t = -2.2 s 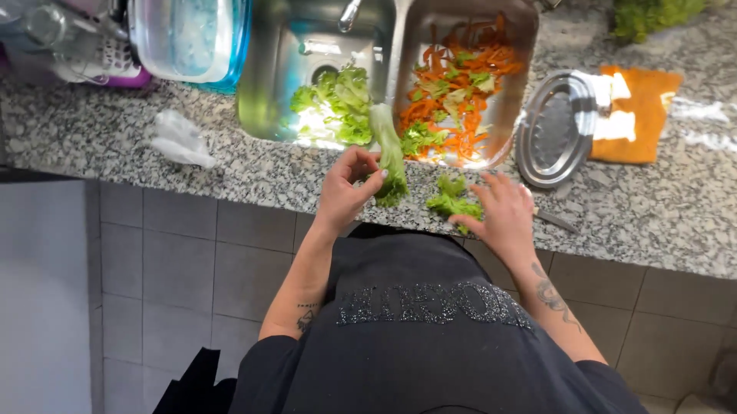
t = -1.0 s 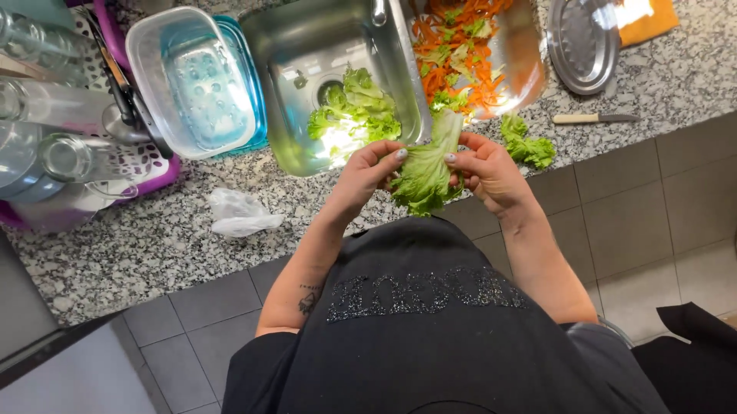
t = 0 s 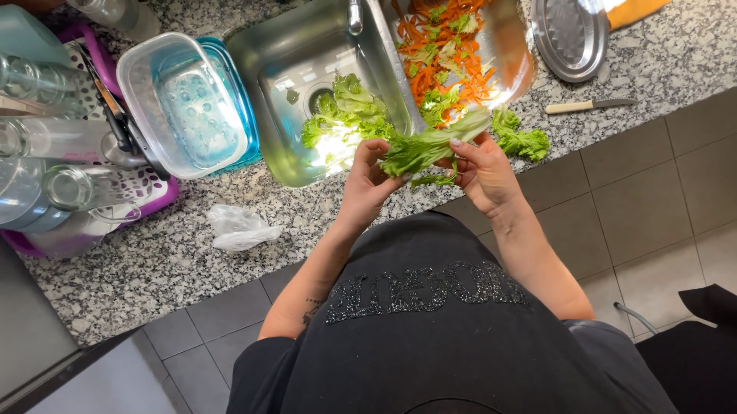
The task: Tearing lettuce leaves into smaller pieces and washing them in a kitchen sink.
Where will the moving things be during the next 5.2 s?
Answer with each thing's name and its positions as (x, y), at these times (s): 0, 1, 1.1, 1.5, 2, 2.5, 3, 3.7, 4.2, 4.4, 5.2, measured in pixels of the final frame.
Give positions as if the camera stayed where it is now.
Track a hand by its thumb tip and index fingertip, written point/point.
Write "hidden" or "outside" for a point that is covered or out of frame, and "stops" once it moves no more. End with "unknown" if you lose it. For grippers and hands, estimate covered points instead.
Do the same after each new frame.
large lettuce leaf: (428, 147) (418, 128) (424, 135) (430, 150) (434, 161) (392, 165) (409, 153) (411, 159) (407, 160) (405, 152) (406, 159)
left hand: (413, 175)/(392, 148) (414, 161)/(406, 154) (394, 149)/(392, 141) (420, 159)/(416, 148) (430, 172)/(425, 170) (379, 132)/(386, 128) (402, 143)/(406, 118) (401, 137)/(396, 134) (395, 135)/(390, 132) (388, 134)/(386, 134) (384, 129)/(385, 131)
right hand: (449, 142)/(454, 126) (444, 134)/(447, 117) (444, 136)/(447, 118) (440, 134)/(439, 126) (439, 135)/(428, 155) (503, 146)/(522, 135) (469, 132)/(480, 116) (429, 141)/(425, 143) (432, 155)/(428, 153) (436, 144)/(431, 144) (443, 142)/(435, 146)

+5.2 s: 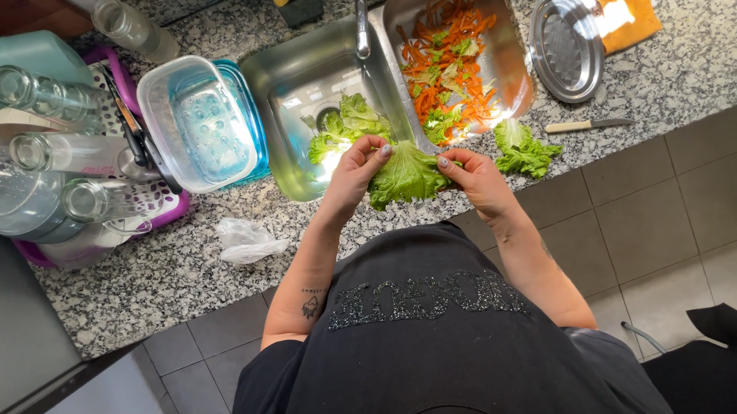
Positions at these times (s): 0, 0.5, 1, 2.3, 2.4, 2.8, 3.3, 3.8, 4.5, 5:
large lettuce leaf: (408, 176) (413, 173) (402, 139) hidden hidden hidden hidden hidden hidden hidden
small bunch of lettuce scraps: (525, 152) (525, 152) (525, 147) (452, 65) stops
pile of torn lettuce: (347, 129) (347, 129) (347, 129) (347, 129) (347, 129) (336, 140) (297, 143) (358, 127) (356, 144) (354, 143)
left hand: (387, 147)/(387, 149) (397, 167)/(390, 157) (388, 188)/(384, 176) (330, 218)/(329, 209) (327, 218)/(326, 209) (312, 191)/(315, 185) (301, 139)/(305, 137) (324, 127)/(324, 120) (319, 131)/(327, 121) (341, 126)/(344, 114)
right hand: (444, 160)/(436, 163) (440, 163)/(434, 165) (554, 153)/(570, 135) (440, 111)/(430, 97) (419, 125)/(411, 116) (366, 143)/(338, 112) (305, 132)/(293, 131) (357, 133)/(348, 107) outside unknown

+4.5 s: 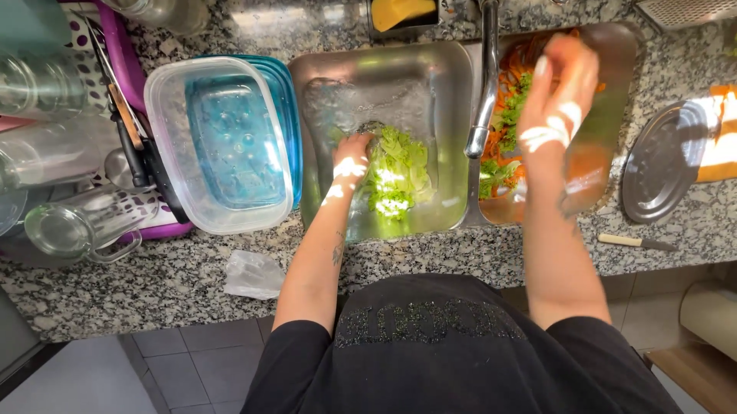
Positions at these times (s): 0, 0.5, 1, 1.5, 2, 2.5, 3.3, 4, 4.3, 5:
pile of torn lettuce: (397, 171) (398, 175) (399, 187) stops
handful of lettuce pieces: hidden hidden (416, 138) (440, 163) (455, 162) (446, 176) (457, 169) (462, 169) (435, 166) (458, 172)
left hand: (362, 149)/(373, 135) (391, 157)/(399, 145) (417, 135)/(408, 135) (417, 146)/(410, 137) (437, 152)/(445, 145) (447, 168)/(442, 155) (410, 138)/(406, 132) (413, 160)/(409, 153) (422, 191)/(426, 159) (450, 157)/(447, 144)

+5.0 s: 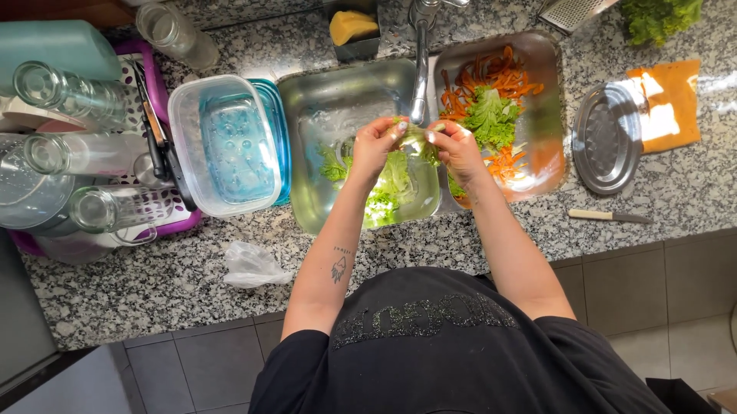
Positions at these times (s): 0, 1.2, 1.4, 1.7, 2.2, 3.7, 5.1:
pile of torn lettuce: (387, 186) (366, 174) (377, 183) (373, 172) (386, 194) stops
handful of lettuce pieces: (415, 139) (417, 146) (443, 151) (446, 145) (415, 136) (410, 136) (408, 136)
left hand: (405, 126)/(403, 119) (401, 180)/(404, 181) (408, 164)/(408, 162) (398, 180)/(404, 180) (400, 121)/(404, 118) (402, 129)/(405, 124) (402, 122)/(401, 115)
right hand: (426, 133)/(430, 130) (421, 145)/(422, 134) (448, 149)/(451, 143) (448, 149)/(454, 140) (411, 148)/(421, 130) (406, 126)/(403, 131) (406, 127)/(406, 124)

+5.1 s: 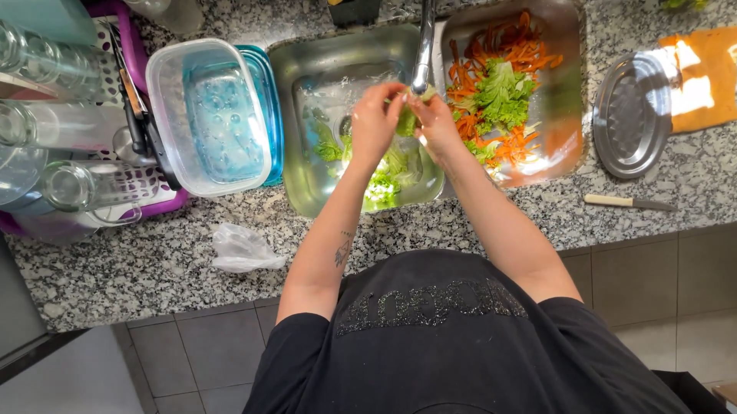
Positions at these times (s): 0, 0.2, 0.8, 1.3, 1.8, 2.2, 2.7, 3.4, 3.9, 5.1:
handful of lettuce pieces: (410, 113) (410, 104) (426, 102) (417, 104) (424, 107) (424, 104) (409, 106) (410, 105) (436, 115) (406, 113)
left hand: (404, 96)/(402, 89) (370, 98)/(373, 91) (389, 157)/(397, 160) (399, 104)/(393, 95) (397, 104)/(393, 98) (399, 89)/(401, 98) (406, 87)/(390, 80) (385, 150)/(369, 139) (378, 111)/(375, 109) (390, 105)/(384, 98)
right hand: (408, 102)/(408, 99) (416, 99)/(420, 84) (423, 99)/(427, 88) (415, 106)/(428, 92) (427, 100)/(440, 91) (414, 110)/(428, 97) (421, 97)/(417, 109) (413, 103)/(418, 91) (436, 107)/(443, 103) (425, 100)/(410, 102)

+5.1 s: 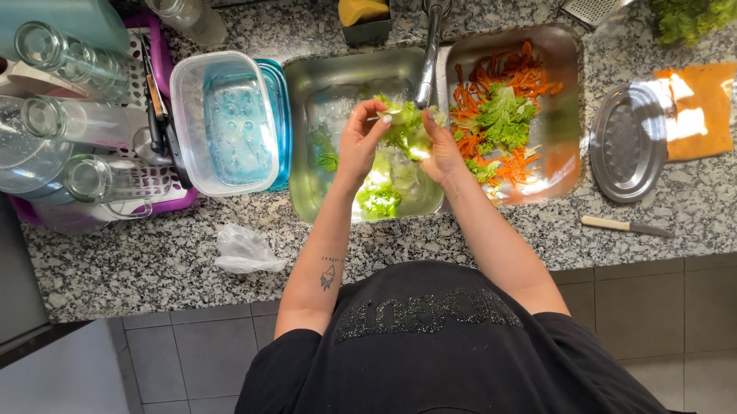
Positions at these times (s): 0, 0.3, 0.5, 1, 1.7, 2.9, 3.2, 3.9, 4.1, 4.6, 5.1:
handful of lettuce pieces: (407, 125) (408, 122) (412, 123) (408, 130) (416, 127) (435, 114) (437, 114) (380, 126) (380, 128) (393, 138) (394, 141)
left hand: (391, 117)/(386, 110) (375, 112)/(368, 107) (396, 128)/(378, 115) (402, 117)/(396, 106) (359, 96)/(360, 82) (374, 133)/(370, 134) (341, 140)/(349, 149) (363, 144)/(366, 150) (363, 138)/(367, 142) (378, 136)/(381, 142) (381, 143)/(376, 148)
right hand: (425, 114)/(412, 116) (416, 123)/(422, 109) (419, 126)/(428, 108) (430, 116)/(408, 110) (425, 121)/(433, 111) (443, 98)/(453, 95) (445, 100)/(455, 94) (368, 129)/(372, 112) (375, 143)/(384, 130) (387, 142)/(393, 132) (387, 149)/(394, 137)

